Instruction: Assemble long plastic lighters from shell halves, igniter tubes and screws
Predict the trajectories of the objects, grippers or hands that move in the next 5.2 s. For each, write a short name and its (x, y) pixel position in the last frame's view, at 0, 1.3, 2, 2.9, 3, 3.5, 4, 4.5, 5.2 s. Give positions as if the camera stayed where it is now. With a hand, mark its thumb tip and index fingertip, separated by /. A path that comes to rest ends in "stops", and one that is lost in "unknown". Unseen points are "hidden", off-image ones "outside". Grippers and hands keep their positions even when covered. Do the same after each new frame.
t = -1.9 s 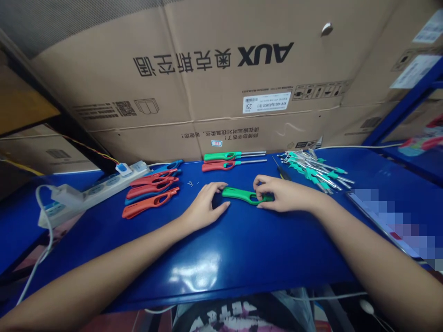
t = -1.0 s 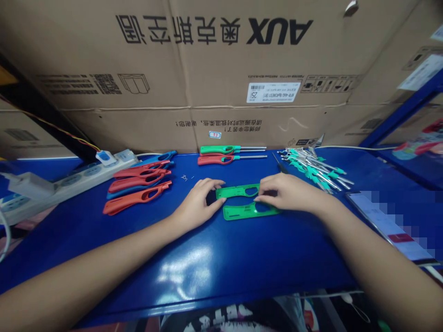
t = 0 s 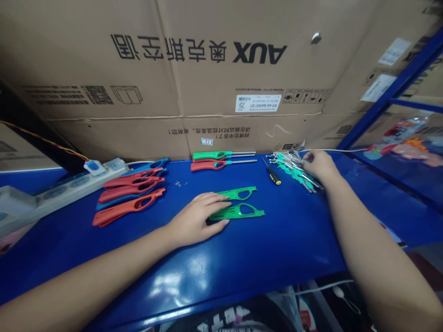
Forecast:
green lighter shell half: (235, 213) (208, 214) (210, 214) (210, 214) (209, 215) (208, 217) stops
metal igniter tube with teal tip: hidden (259, 172) (246, 207) stops
left hand: (227, 221)/(234, 207) (202, 219)/(208, 204) (207, 212)/(203, 210) (205, 210)/(211, 206) (205, 209)/(211, 205) (206, 212)/(212, 210) (208, 216)/(213, 213) (207, 214)/(212, 211) (209, 217)/(213, 213)
right hand: (302, 164)/(302, 161) (256, 177)/(254, 175) (240, 211)/(235, 212) (239, 211)/(239, 216) (239, 210)/(240, 216) (241, 210)/(240, 215) (243, 207)/(249, 215) (235, 215)/(228, 207) (226, 219)/(226, 218)

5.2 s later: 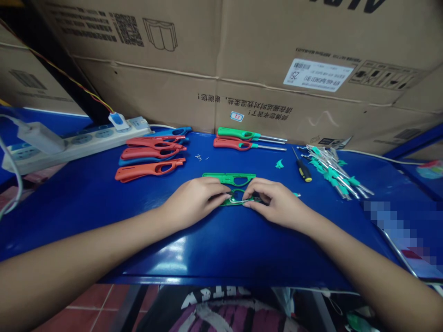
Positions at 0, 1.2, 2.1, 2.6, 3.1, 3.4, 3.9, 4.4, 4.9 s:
green lighter shell half: (228, 199) (228, 202) (227, 199) (228, 198) (232, 202) (233, 204) (236, 202) (235, 201) (231, 200)
metal igniter tube with teal tip: (271, 197) (270, 198) (271, 197) (272, 196) (277, 198) (279, 201) (281, 203) (281, 203) (279, 200)
small teal plastic trigger: (280, 164) (280, 164) (280, 164) (280, 164) (280, 164) (280, 164) (280, 164) (271, 177) (272, 176)
left hand: (229, 197)/(233, 194) (230, 198)/(232, 196) (227, 198)/(231, 196) (219, 206)/(228, 189) (233, 210)/(242, 194) (234, 209)/(243, 196) (231, 210)/(237, 199) (224, 209)/(240, 202) (225, 209)/(239, 208)
right hand: (245, 203)/(245, 202) (242, 205)/(245, 204) (246, 201)/(247, 203) (252, 211)/(245, 210) (249, 197)/(247, 199) (250, 198)/(248, 204) (286, 166)/(275, 158) (275, 174)/(271, 174) (256, 212)/(250, 210)

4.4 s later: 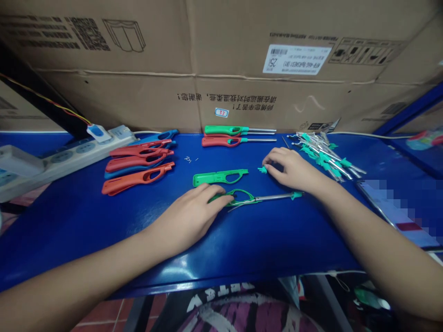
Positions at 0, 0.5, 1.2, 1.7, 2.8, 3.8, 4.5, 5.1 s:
metal igniter tube with teal tip: (273, 197) (271, 194) (268, 190) (266, 187) (270, 191) hidden (270, 190) (270, 190)
small teal plastic trigger: (263, 170) (264, 169) (264, 169) (264, 169) (263, 168) (242, 191) (236, 194) (235, 195)
right hand: (267, 167)/(263, 167) (250, 207)/(244, 206) (245, 199)/(247, 201) (247, 199)/(241, 202) (265, 169)/(267, 168) (252, 191)/(253, 194) (248, 194)/(248, 198) (249, 196)/(247, 200)

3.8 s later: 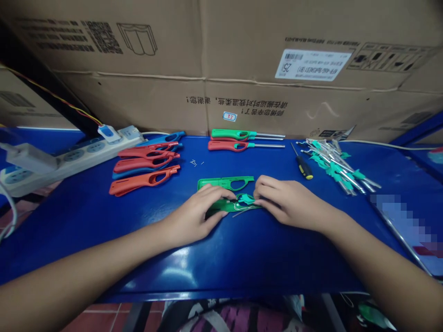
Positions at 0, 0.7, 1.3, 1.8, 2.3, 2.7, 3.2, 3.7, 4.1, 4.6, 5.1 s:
left hand: (225, 211)/(236, 201) (225, 213)/(239, 201) (224, 212)/(236, 203) (225, 214)/(243, 199) (219, 218)/(244, 202) (221, 216)/(242, 202) (222, 216)/(238, 211) (222, 216)/(239, 208) stops
right hand: (257, 201)/(258, 203) (253, 204)/(253, 207) (254, 205)/(251, 208) (253, 208)/(250, 211) (247, 206)/(249, 208) (248, 215)/(245, 213) (251, 217)/(249, 215) (251, 212)/(253, 212) (252, 208)/(251, 207) (253, 208)/(252, 206) (251, 208)/(240, 197)

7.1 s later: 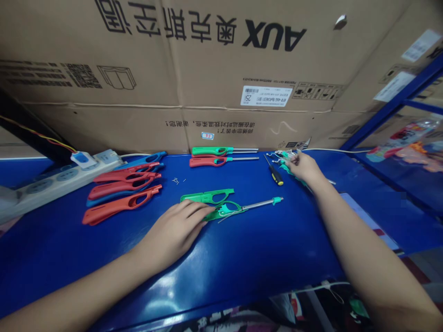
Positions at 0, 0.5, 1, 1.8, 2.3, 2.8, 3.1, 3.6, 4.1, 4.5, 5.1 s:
small metal and white valve piece: hidden (296, 156) (300, 154) (213, 209) (204, 215) (214, 227) (215, 231) (211, 215) (199, 204) (207, 205) (216, 220)
left hand: (206, 222)/(216, 211) (205, 222)/(216, 211) (205, 223)/(218, 211) (212, 216)/(220, 205) (201, 207)/(215, 215) (211, 222)/(220, 211) (216, 222)/(226, 215) (212, 210)/(216, 206) (203, 201)/(206, 206) (209, 212)/(211, 202) (213, 221)/(220, 221)
right hand: (287, 164)/(289, 163) (291, 156)/(287, 154) (295, 153)/(290, 150) (222, 208)/(226, 203) (226, 217)/(219, 211) (222, 227)/(219, 228) (227, 227)/(219, 230) (232, 216)/(225, 214) (230, 215)/(229, 218) (227, 211)/(230, 211) (227, 227)/(228, 228)

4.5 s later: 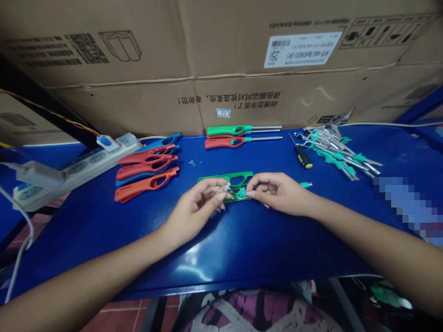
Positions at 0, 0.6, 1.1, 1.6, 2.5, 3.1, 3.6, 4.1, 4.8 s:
small metal and white valve piece: (225, 188) (234, 203) (237, 208) (236, 207) (236, 204) (237, 204) (237, 204) (237, 197) (237, 198)
left hand: (227, 195)/(228, 185) (231, 204)/(238, 204) (233, 212)/(242, 209) (232, 208)/(240, 209) (233, 206)/(240, 209) (233, 205)/(240, 210) (235, 206)/(238, 218) (235, 206)/(236, 208) (234, 206)/(237, 213)
right hand: (246, 194)/(249, 195) (246, 211)/(247, 212) (245, 208)/(248, 211) (246, 205)/(248, 208) (244, 203)/(245, 207) (244, 203)/(244, 206) (242, 203)/(244, 206) (244, 193)/(247, 194) (243, 195)/(245, 198)

